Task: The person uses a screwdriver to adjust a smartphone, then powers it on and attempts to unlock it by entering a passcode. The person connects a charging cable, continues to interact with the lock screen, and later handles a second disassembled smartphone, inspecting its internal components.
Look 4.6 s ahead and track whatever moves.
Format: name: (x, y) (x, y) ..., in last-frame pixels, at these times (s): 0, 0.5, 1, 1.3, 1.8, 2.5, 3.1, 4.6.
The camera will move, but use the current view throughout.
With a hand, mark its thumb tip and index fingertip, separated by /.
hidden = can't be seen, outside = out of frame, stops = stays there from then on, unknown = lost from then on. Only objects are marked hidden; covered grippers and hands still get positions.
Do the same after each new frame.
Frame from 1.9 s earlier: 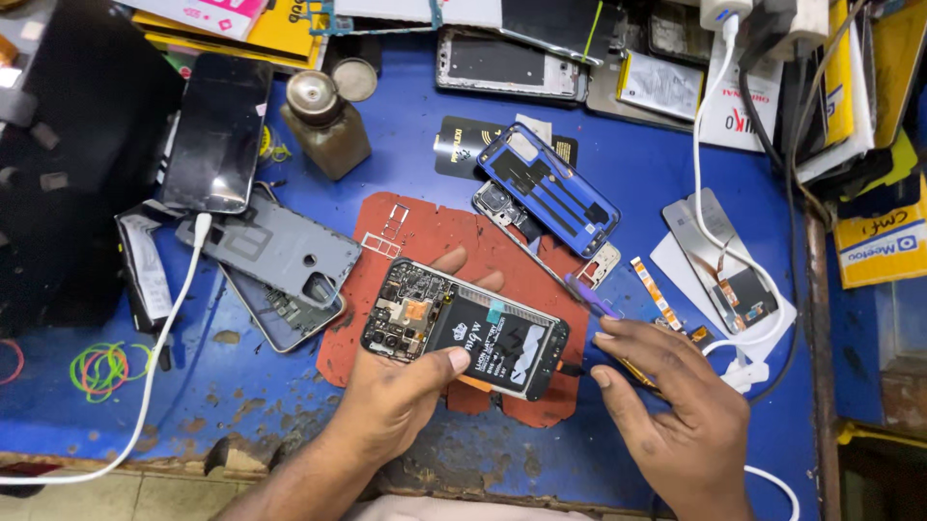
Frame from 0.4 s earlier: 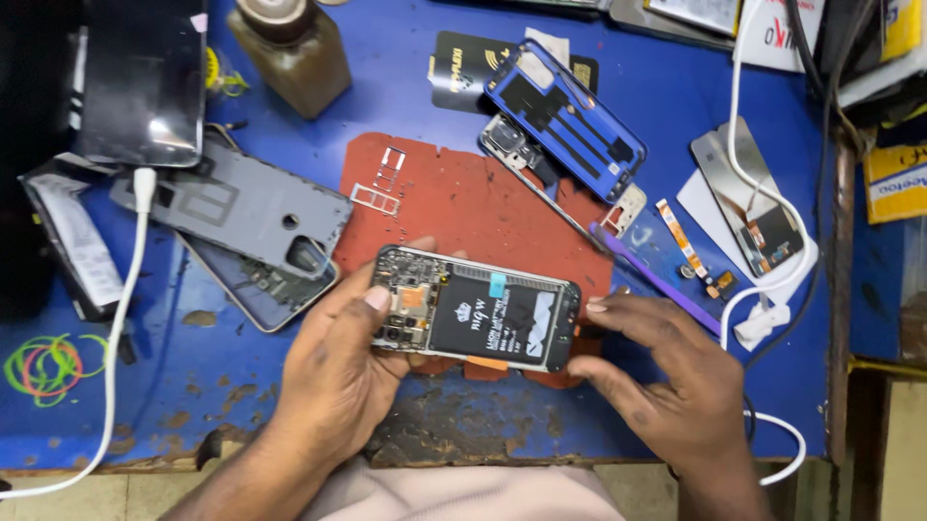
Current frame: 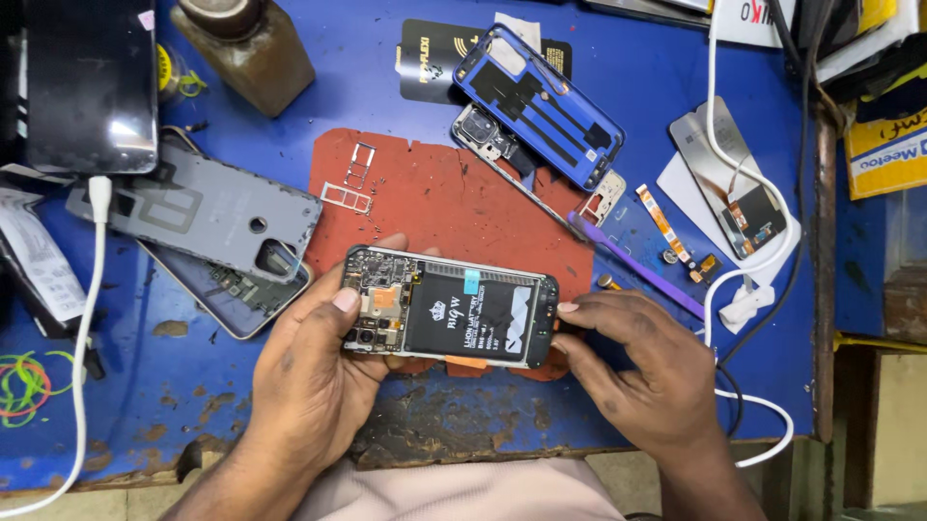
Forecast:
opened smartphone with exposed battery: (449, 308) (446, 291) (449, 283) (444, 283) (446, 282) (468, 244) (473, 251) (451, 315)
black charging cable: (733, 394) (728, 389) (666, 458) (661, 449) (659, 444) (738, 343) (739, 346) (731, 347)
left hand: (348, 291)/(400, 244) (370, 321)/(400, 221) (444, 295)/(407, 246) (445, 297)/(403, 250) (450, 298)/(409, 253) (438, 243)/(409, 191) (440, 251)/(416, 193) (445, 372)/(432, 230)
right hand: (551, 340)/(571, 306) (533, 323)/(524, 280) (533, 300)/(522, 288) (525, 306)/(521, 306) (526, 307)/(521, 304) (558, 273)/(534, 240) (531, 299)/(522, 257) (569, 341)/(586, 285)

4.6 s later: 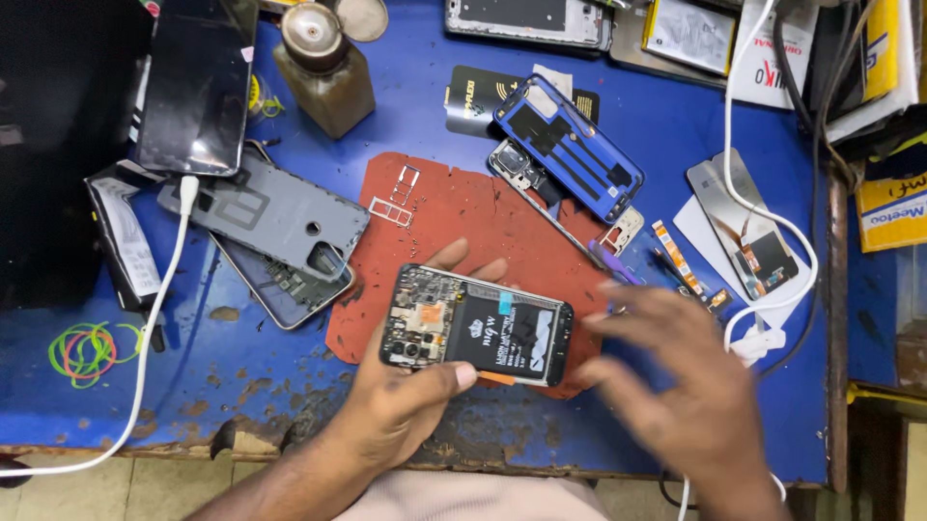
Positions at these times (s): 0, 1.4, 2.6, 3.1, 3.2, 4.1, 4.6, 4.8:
opened smartphone with exposed battery: (477, 327) (471, 332) (463, 335) (500, 341) (502, 342) (469, 340) stops
left hand: (468, 377)/(464, 250) (396, 359)/(408, 325) (416, 369)/(418, 316) (421, 382)/(428, 310) (424, 384)/(427, 313) (427, 373)/(426, 319) (413, 395)/(424, 364) (409, 386)/(415, 356)
right hand: (584, 364)/(603, 312) (510, 331)/(481, 314) (459, 347)/(458, 329) (446, 349)/(453, 330) (450, 354)/(454, 339) (468, 356)/(468, 339) (486, 363)/(453, 343) (483, 363)/(453, 343)

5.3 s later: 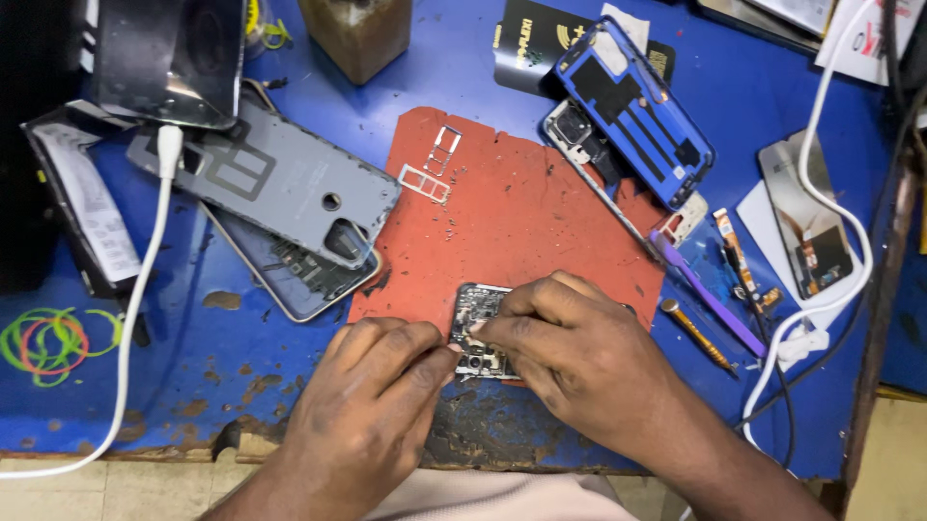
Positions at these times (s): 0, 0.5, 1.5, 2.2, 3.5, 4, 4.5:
opened smartphone with exposed battery: (501, 333) (544, 338) stops
purple brush: (710, 295) (710, 295) (710, 295) (706, 263) (731, 263) stops
left hand: (432, 388)/(447, 353) (418, 369)/(428, 351) (321, 367)/(317, 362) (399, 375)/(420, 342) (237, 402)/(223, 390) (179, 368)/(195, 329) unknown
right hand: (505, 355)/(479, 330) (881, 317)/(891, 296) outside (714, 297)/(732, 263) (622, 274)/(630, 261) outside (768, 334)/(790, 314)

